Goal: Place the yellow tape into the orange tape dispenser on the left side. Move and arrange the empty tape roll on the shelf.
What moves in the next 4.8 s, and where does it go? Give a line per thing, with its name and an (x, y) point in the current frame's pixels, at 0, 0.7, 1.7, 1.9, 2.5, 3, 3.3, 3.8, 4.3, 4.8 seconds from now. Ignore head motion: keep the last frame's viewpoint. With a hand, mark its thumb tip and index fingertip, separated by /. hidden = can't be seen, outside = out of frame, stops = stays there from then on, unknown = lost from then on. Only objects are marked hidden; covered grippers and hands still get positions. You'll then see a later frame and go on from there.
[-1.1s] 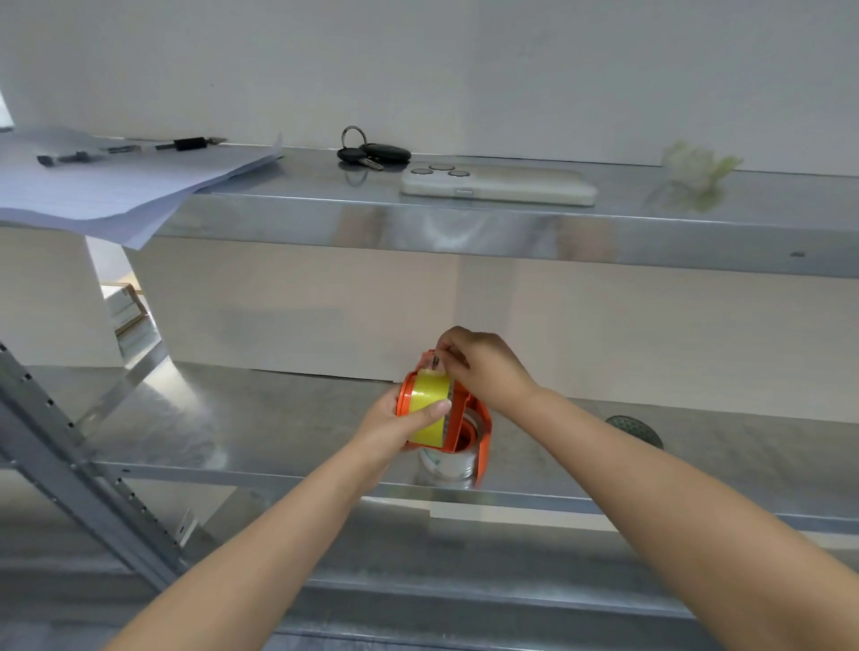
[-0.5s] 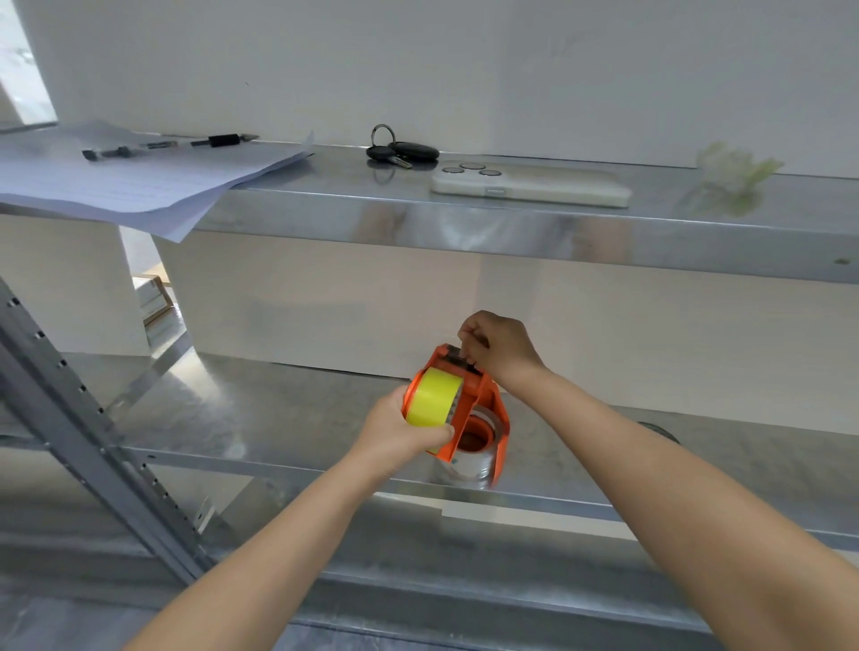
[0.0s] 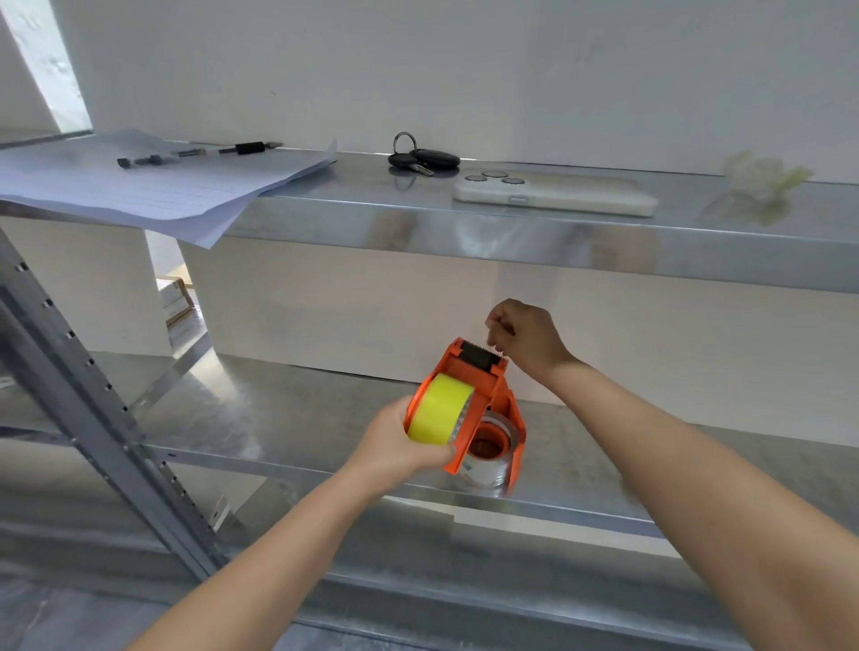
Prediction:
orange dispenser with yellow tape: (450, 407) (434, 414) (381, 413) (379, 422) (387, 427) (398, 429) (392, 432) (396, 427) (383, 427) (383, 427)
left hand: (456, 454)/(452, 419) (441, 460)/(432, 426) (381, 417)/(374, 401) (381, 428)/(370, 407) (366, 420)/(389, 428) (370, 421)/(379, 448) (370, 434)/(363, 463) (421, 402)/(400, 375) (636, 478)/(610, 418) (675, 482)/(664, 460)
right hand: (499, 325)/(491, 327) (476, 339)/(472, 342) (437, 410)/(439, 401) (442, 388)/(447, 366) (399, 413)/(395, 398) (414, 417)/(411, 401) (404, 415)/(402, 405) (442, 395)/(451, 388) (642, 471)/(676, 444) (679, 482)/(691, 466)

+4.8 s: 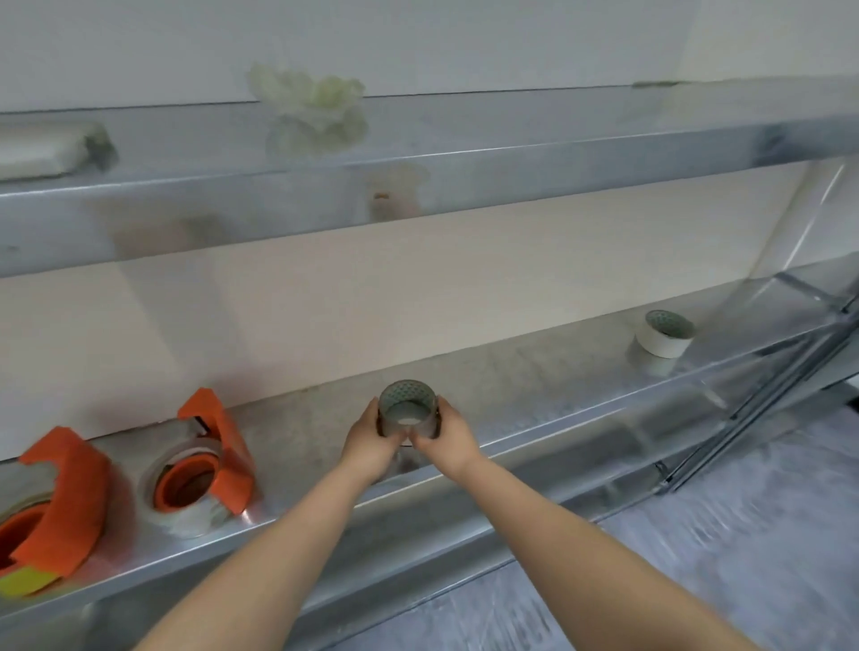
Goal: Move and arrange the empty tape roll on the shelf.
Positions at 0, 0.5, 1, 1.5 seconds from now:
empty tape roll with green patterned core: (408, 411) (575, 350) (713, 309) (729, 312)
left hand: (407, 429)/(398, 409) (585, 367)/(570, 342) (716, 309)/(710, 298) (739, 314)/(709, 299)
right hand: (407, 428)/(422, 405) (583, 365)/(595, 343) (722, 320)/(735, 299) (747, 316)/(756, 298)

